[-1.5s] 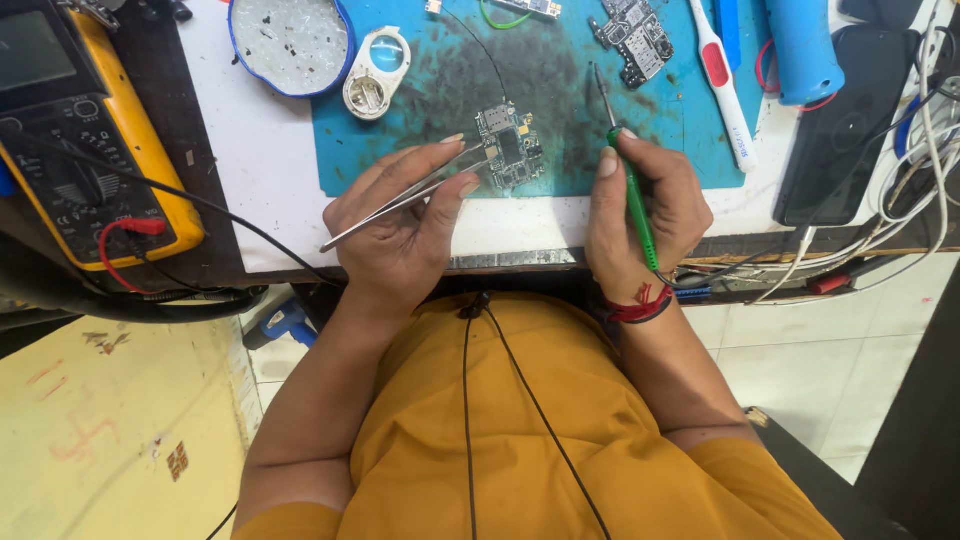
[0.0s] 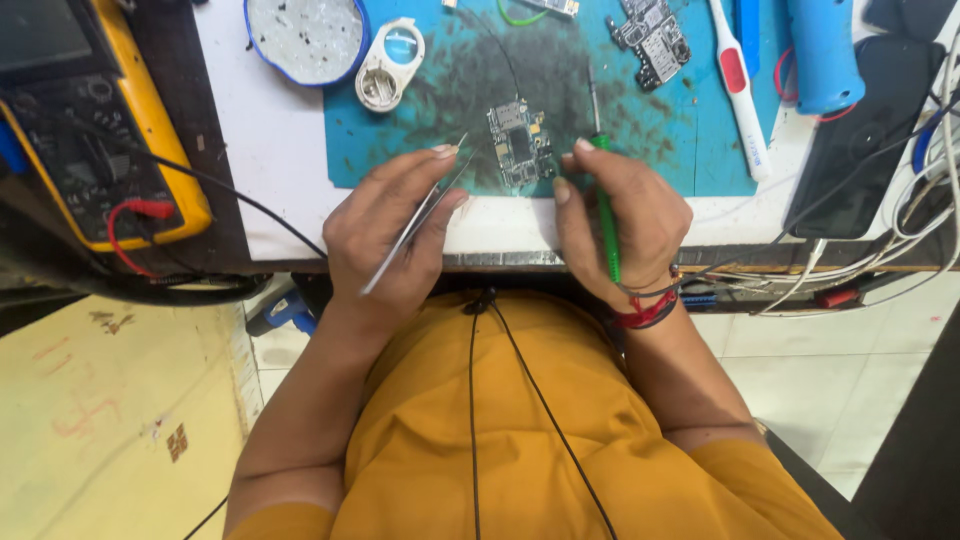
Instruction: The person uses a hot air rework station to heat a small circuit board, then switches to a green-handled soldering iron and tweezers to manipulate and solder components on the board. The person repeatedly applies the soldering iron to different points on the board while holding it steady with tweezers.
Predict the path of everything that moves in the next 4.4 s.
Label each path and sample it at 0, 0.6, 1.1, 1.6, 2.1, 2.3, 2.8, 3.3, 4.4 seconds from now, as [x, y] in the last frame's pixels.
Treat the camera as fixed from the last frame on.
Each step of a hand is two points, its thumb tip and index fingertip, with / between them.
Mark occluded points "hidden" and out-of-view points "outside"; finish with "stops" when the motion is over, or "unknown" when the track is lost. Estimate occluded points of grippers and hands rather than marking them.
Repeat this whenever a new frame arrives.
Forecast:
metal tweezers: [415, 219] [421, 197] [424, 198] [411, 187] [416, 187] [407, 185] [403, 189] [413, 195] [428, 209]
green-handled soldering iron: [603, 180] [600, 176] [601, 175] [602, 177] [594, 168] [582, 152] [572, 140] [610, 152] [591, 222]
left hand: [460, 195]/[446, 152] [477, 175]/[471, 158] [477, 175]/[469, 167] [464, 167]/[444, 157] [465, 167]/[446, 157] [462, 167]/[439, 153] [457, 169]/[431, 155] [469, 170]/[459, 156] [479, 179]/[467, 171]
right hand: [569, 181]/[583, 146] [577, 178]/[580, 141] [574, 178]/[580, 142] [568, 181]/[586, 149] [530, 193]/[576, 129] [502, 188]/[564, 108] [513, 195]/[547, 102] [578, 174]/[618, 116] [564, 194]/[578, 192]

